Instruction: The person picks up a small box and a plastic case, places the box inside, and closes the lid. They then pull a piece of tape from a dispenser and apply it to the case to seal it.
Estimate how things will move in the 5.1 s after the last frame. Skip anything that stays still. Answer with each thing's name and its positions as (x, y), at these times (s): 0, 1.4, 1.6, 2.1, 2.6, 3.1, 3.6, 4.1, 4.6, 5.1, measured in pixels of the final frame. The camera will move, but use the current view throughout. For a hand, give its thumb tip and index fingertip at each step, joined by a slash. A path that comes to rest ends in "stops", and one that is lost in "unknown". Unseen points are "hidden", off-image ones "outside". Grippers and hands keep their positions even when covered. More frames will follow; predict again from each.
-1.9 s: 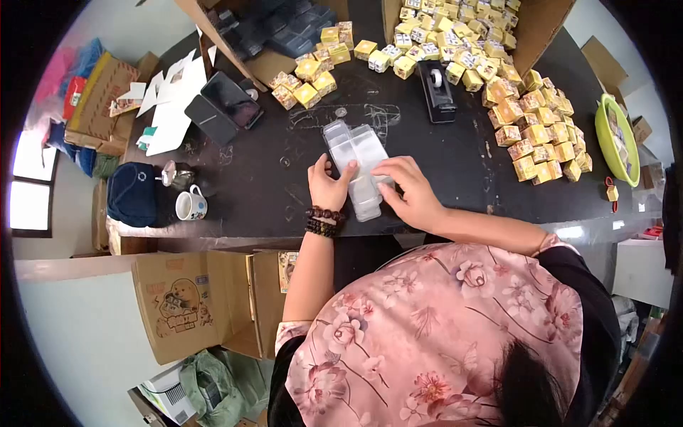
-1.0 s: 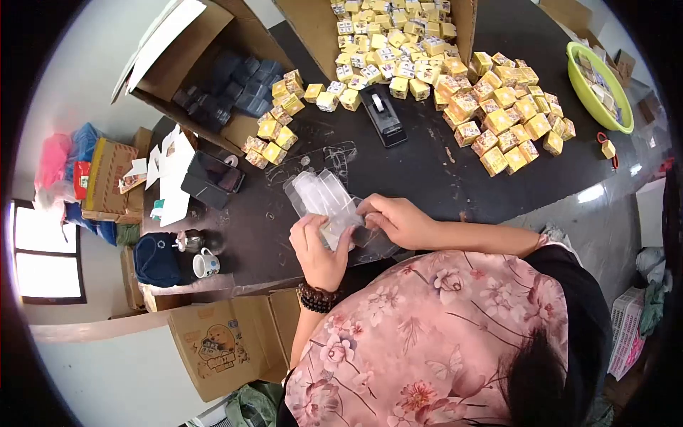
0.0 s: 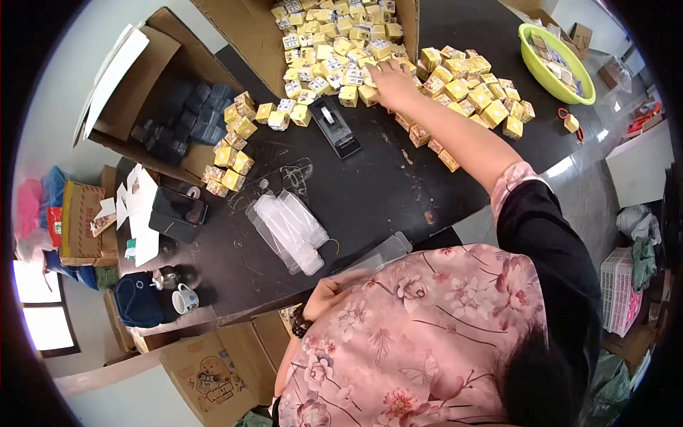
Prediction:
black tape dispenser: (334, 127) (334, 127) (334, 127) (334, 127) (334, 127) (334, 127) (334, 127) (334, 127) (325, 129) (324, 167)
clear plastic case: (378, 256) (275, 209) (287, 208) (304, 211) (313, 207) (328, 213) (338, 239) (339, 242) (337, 246) (365, 233)
small yellow box: hidden (310, 233) (319, 234) (323, 172) (323, 198) (327, 200) (333, 227) (337, 228) (333, 234) (366, 217)
small yellow and white carton: (369, 95) (360, 137) stops
left hand: (356, 285)/(367, 280) (330, 244)/(271, 213) (332, 247)/(279, 213) (313, 247)/(291, 216) (309, 241)/(308, 220) (320, 264)/(325, 257) (335, 240)/(315, 212) (336, 238)/(325, 213) (332, 245)/(323, 227) (360, 225)/(358, 205)
right hand: (372, 90)/(373, 70) (321, 232)/(304, 210) (330, 241)/(318, 216) (326, 181)/(324, 157) (333, 205)/(318, 177) (339, 208)/(333, 180) (336, 208)/(337, 203) (341, 215)/(334, 215) (333, 154)/(343, 126) (345, 173)/(348, 177)

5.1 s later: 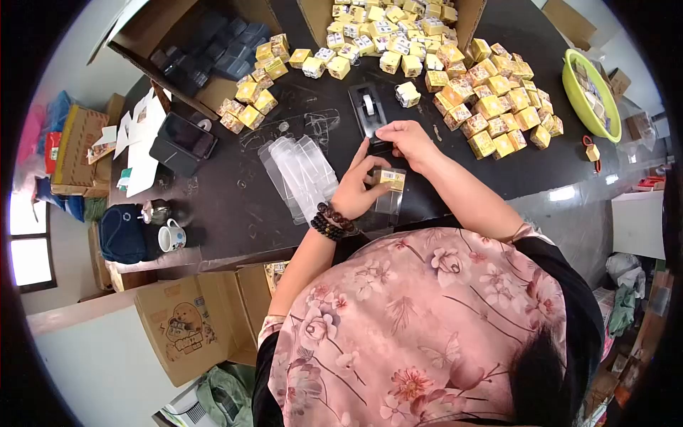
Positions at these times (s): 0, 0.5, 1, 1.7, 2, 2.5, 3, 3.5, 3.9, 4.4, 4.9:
clear plastic case: (387, 196) (387, 193) (389, 173) (357, 227) (348, 172) (341, 182) (348, 194) (360, 191) (363, 186) (371, 203) (376, 204)
small yellow box: (392, 180) (388, 176) (390, 167) (336, 251) (344, 186) (337, 194) (342, 209) (352, 204) (363, 201) (376, 218) (377, 218)
small yellow and white carton: (408, 94) (408, 94) (408, 94) (412, 103) (385, 133) (347, 163) (350, 188) (364, 185) (364, 178) (369, 191) (377, 194)
left hand: (384, 187)/(387, 166) (385, 185)/(382, 164) (386, 191)/(399, 172) (333, 264)/(344, 234) (359, 195)/(331, 153) (349, 191)/(318, 155) (364, 210)/(333, 166) (372, 209)/(350, 173) (375, 200)/(339, 164) (377, 203)/(355, 172) (380, 205)/(355, 169)
right hand: (378, 132)/(380, 136) (401, 156)/(400, 158) (404, 170)/(406, 182) (408, 103)/(405, 96) (396, 126)/(379, 110) (387, 182)/(371, 162) (375, 190)/(367, 180) (372, 174)/(374, 173) (375, 180)/(369, 167) (375, 181)/(372, 175) (380, 176)/(376, 177)

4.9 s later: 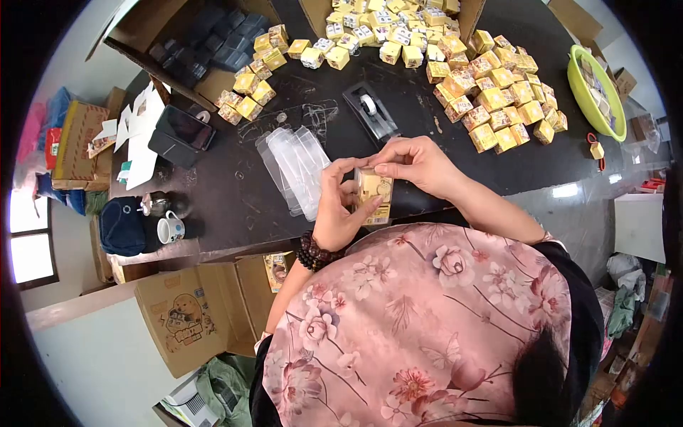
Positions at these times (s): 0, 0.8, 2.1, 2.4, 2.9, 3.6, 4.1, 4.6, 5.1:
clear plastic case: (374, 196) (384, 177) (197, 211) (200, 219) stops
small yellow box: (375, 211) (384, 189) hidden (202, 227) stops
small yellow and white carton: (374, 187) (383, 168) hidden (198, 211) stops
clear plastic case: hidden hidden hidden (291, 183) (291, 228) (295, 236) (206, 222) (258, 240) (263, 219)
small yellow box: (245, 82) (245, 82) (245, 82) (245, 82) (245, 82) (245, 85) (254, 217) (285, 236) (291, 169)
left hand: (378, 198)/(351, 160) (388, 172)/(378, 155) (215, 206)/(191, 197) (290, 191)/(252, 174) (288, 237)/(272, 234) (286, 260)/(293, 246) (257, 235)/(204, 216) (274, 259)/(249, 228) (263, 245)/(249, 221)
right hand: (378, 168)/(374, 168) (400, 148)/(399, 150) (309, 154)/(318, 138) (312, 165)/(305, 158) (302, 207)/(294, 203) (241, 90)/(230, 72) (232, 198)/(232, 222) (285, 280)/(249, 239) (286, 173)/(273, 139)

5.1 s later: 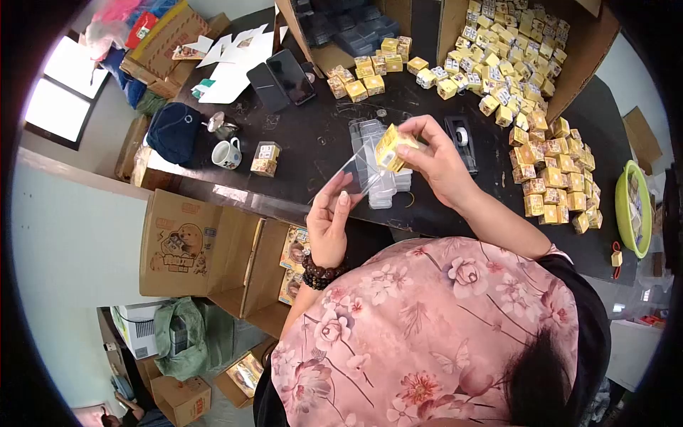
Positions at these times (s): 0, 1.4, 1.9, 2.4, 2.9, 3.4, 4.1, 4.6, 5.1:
black tape dispenser: (461, 143) (461, 143) (461, 143) (461, 143) (452, 134) (426, 110) (422, 116) stops
clear plastic case: (354, 176) (351, 167) (370, 193) (378, 198) (427, 198) (430, 178) (404, 157) (363, 186) (314, 246)
small yellow box: (396, 149) (360, 156) (366, 182) (378, 185) (429, 189) (434, 166) (403, 152) (351, 177) (307, 267)
left hand: (343, 196)/(340, 172) (360, 188)/(362, 171) (367, 193)/(354, 167) (376, 196)/(364, 165) (425, 194)/(431, 175) (435, 165)/(436, 155) (402, 175)/(413, 151) (356, 185)/(348, 165) (299, 276)/(308, 250)
right hand: (403, 147)/(402, 118) (376, 152)/(370, 140) (374, 172)/(367, 161) (383, 168)/(376, 169) (448, 163)/(470, 142) (436, 123)/(435, 125) (423, 146)/(420, 154) (367, 155)/(379, 148) (381, 102)/(377, 78)

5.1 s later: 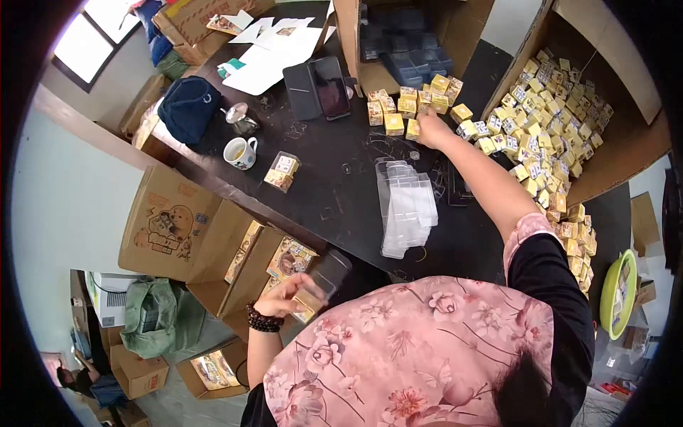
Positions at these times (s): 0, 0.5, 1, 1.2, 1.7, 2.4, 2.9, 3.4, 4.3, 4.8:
clear plastic case: (320, 284) (363, 250) (352, 242) (350, 238) (342, 243) (354, 258) (359, 275) (363, 280) (447, 233) (452, 225)
small yellow box: (307, 302) (368, 269) (357, 257) (356, 253) (338, 251) (352, 268) (367, 287) (368, 293) (441, 246) (447, 236)
small yellow and white carton: (485, 146) (485, 146) (490, 167) (443, 195) (346, 238) (356, 253) (359, 268) (361, 267) (449, 227) (454, 216)
left hand: (299, 311)/(313, 287) (359, 268)/(368, 230) (365, 265)/(350, 225) (369, 258)/(348, 221) (353, 250)/(327, 228) (367, 276)/(356, 228) (345, 245)/(365, 242) (379, 278)/(376, 241) (451, 206)/(452, 197) (451, 198)/(454, 195)
right hand: (417, 143)/(419, 115) (483, 156)/(490, 141) (501, 164)/(491, 158) (461, 186)/(436, 179) (357, 242)/(352, 200) (364, 250)/(362, 244) (367, 266)/(362, 256) (369, 265)/(366, 257) (468, 190)/(467, 191) (469, 209)/(468, 210)

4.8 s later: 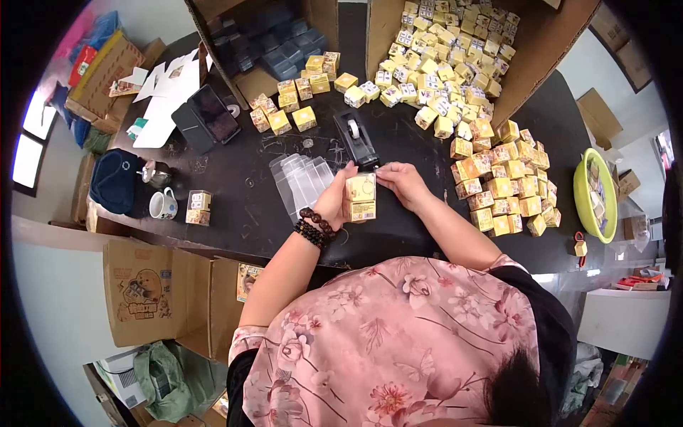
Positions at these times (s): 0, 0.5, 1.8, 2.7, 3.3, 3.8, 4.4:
clear plastic case: (360, 197) (331, 204) (204, 197) (206, 192) stops
small yellow box: (361, 210) hidden hidden (203, 200) stops
small yellow and white carton: (361, 188) (332, 202) (205, 194) (207, 184) stops
small yellow box: (304, 118) (304, 118) (304, 118) (304, 118) (304, 118) (292, 118) (257, 234)
clear plastic case: hidden hidden hidden (316, 192) (339, 254) (295, 251) (198, 226)
left hand: (349, 171)/(357, 167) (342, 207)/(326, 175) (212, 197)/(187, 193) (307, 202)/(286, 182) (327, 283)/(332, 276) (283, 276)/(283, 250) (268, 252)/(197, 227)
right hand: (378, 174)/(378, 175) (346, 203)/(356, 217) (325, 200)/(334, 168) (339, 190)/(332, 184) (338, 272)/(315, 254) (301, 126)/(290, 110) (265, 235)/(243, 204)

